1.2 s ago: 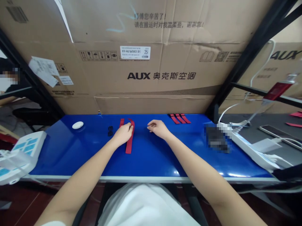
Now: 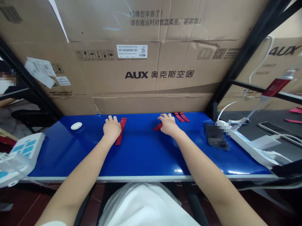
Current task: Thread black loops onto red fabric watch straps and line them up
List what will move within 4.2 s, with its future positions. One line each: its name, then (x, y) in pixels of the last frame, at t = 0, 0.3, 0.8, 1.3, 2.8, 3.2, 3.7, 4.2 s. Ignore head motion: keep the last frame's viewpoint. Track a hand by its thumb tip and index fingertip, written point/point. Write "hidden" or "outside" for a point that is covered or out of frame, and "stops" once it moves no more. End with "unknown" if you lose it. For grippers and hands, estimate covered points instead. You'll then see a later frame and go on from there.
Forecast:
red fabric watch strap: (159, 127) (149, 131) (142, 134) (143, 132) (133, 135) (125, 134) (126, 130) (127, 126)
red fabric watch strap: (179, 117) (179, 117) (179, 117) (179, 117) (179, 117) (177, 116) (147, 127) (142, 130)
left hand: (120, 123)/(116, 120) (142, 132)/(140, 127) (146, 138)/(144, 134) (145, 136)/(145, 132) (136, 127)/(134, 132) (124, 124)/(121, 124) (137, 128)/(135, 124) (144, 133)/(142, 128)
right hand: (163, 127)/(158, 120) (155, 130)/(151, 128) (144, 133)/(146, 133) (144, 131)/(147, 132) (146, 124)/(147, 124) (170, 122)/(176, 118) (152, 123)/(150, 121) (147, 130)/(143, 127)

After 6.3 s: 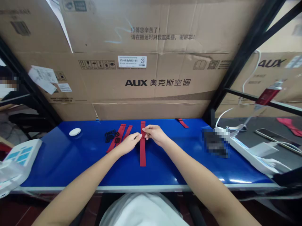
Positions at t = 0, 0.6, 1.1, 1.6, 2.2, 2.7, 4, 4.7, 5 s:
red fabric watch strap: (143, 144) (127, 139) (111, 138) stops
red fabric watch strap: (183, 123) (180, 122) (146, 132) (141, 136) (143, 140) (144, 139) (150, 132) (161, 136) (160, 136)
left hand: (142, 135)/(140, 141) (127, 131)/(124, 129) (141, 137)/(141, 132) (144, 140)/(143, 132) (147, 145)/(144, 141) (145, 144)/(141, 141) (129, 134)/(128, 135) (131, 133)/(130, 131) (133, 132)/(132, 130)
right hand: (141, 129)/(144, 131) (173, 127)/(180, 124) (151, 133)/(147, 128) (145, 139)/(145, 136) (145, 138)/(149, 139) (146, 136)/(148, 137) (161, 129)/(162, 126) (177, 132)/(171, 130) (152, 141)/(152, 137)

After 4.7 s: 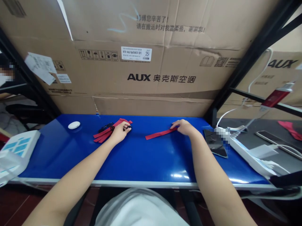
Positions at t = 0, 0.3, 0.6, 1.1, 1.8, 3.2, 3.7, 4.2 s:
red fabric watch strap: (161, 133) (161, 133) (157, 134) (151, 133) (151, 128) (147, 132) (142, 132) (143, 135)
black plastic strap loop: (126, 128) (130, 128) (138, 133) (140, 133) (126, 135) (140, 131) (141, 133) (142, 134)
left hand: (131, 129)/(130, 127) (133, 128)/(133, 126) (139, 131)/(139, 128) (142, 132)/(142, 128) (128, 139)/(129, 134) (140, 131)/(142, 127) (143, 135)/(143, 131) (142, 136)/(143, 132)
right hand: (177, 130)/(171, 128) (152, 138)/(152, 134) (147, 133)/(147, 134) (145, 132)/(146, 132) (149, 125)/(152, 127) (145, 130)/(147, 130) (142, 132)/(142, 131) (145, 135)/(146, 136)

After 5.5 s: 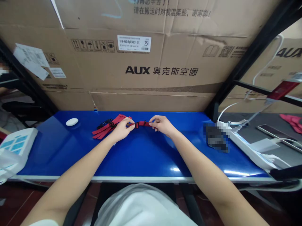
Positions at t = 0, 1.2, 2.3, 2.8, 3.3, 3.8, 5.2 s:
red fabric watch strap: (143, 124) (144, 130) (140, 128) (140, 126) (141, 127) (142, 126) (145, 125)
black plastic strap loop: (137, 125) hidden hidden (144, 125) (144, 127) (149, 126) (145, 119)
left hand: (136, 125)/(135, 126) (143, 129)/(143, 126) (144, 133)/(143, 125) (143, 131)/(139, 124) (142, 128)/(138, 124) (138, 127)/(134, 124) (142, 131)/(140, 124)
right hand: (149, 124)/(150, 123) (144, 130)/(147, 133) (144, 129)/(146, 129) (141, 130)/(141, 124) (141, 131)/(139, 125) (147, 130)/(145, 124) (150, 130)/(150, 121)

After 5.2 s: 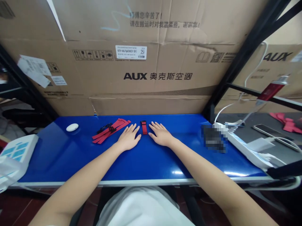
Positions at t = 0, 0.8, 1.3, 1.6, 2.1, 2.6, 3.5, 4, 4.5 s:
red fabric watch strap: (113, 131) (113, 131) (113, 131) (113, 131) (113, 131) (113, 131) (134, 132) (148, 132) (157, 133)
black plastic strap loop: (112, 129) (112, 129) (112, 129) (112, 129) (112, 129) (112, 129) (130, 131) (128, 132) (126, 132)
left hand: (141, 135)/(140, 127) (141, 134)/(139, 127) (141, 134)/(139, 127) (141, 135)/(139, 127) (141, 134)/(139, 127) (141, 134)/(139, 127) (145, 139)/(146, 131) (136, 135)/(136, 128) (128, 134)/(130, 132)

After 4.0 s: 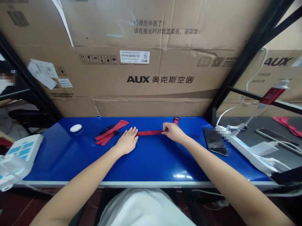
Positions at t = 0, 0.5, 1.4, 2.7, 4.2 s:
red fabric watch strap: (150, 133) (159, 134) (147, 135) (149, 131) (145, 134)
black plastic strap loop: (130, 133) (129, 133) (137, 133) (117, 124) (139, 133)
left hand: (138, 136)/(138, 130) (130, 135)/(132, 133) (139, 132)/(138, 129) (126, 125)/(123, 124) (140, 134)/(139, 130)
right hand: (164, 131)/(164, 131) (167, 136)/(164, 135) (144, 134)/(144, 135) (144, 128)/(146, 130) (142, 131)/(143, 133)

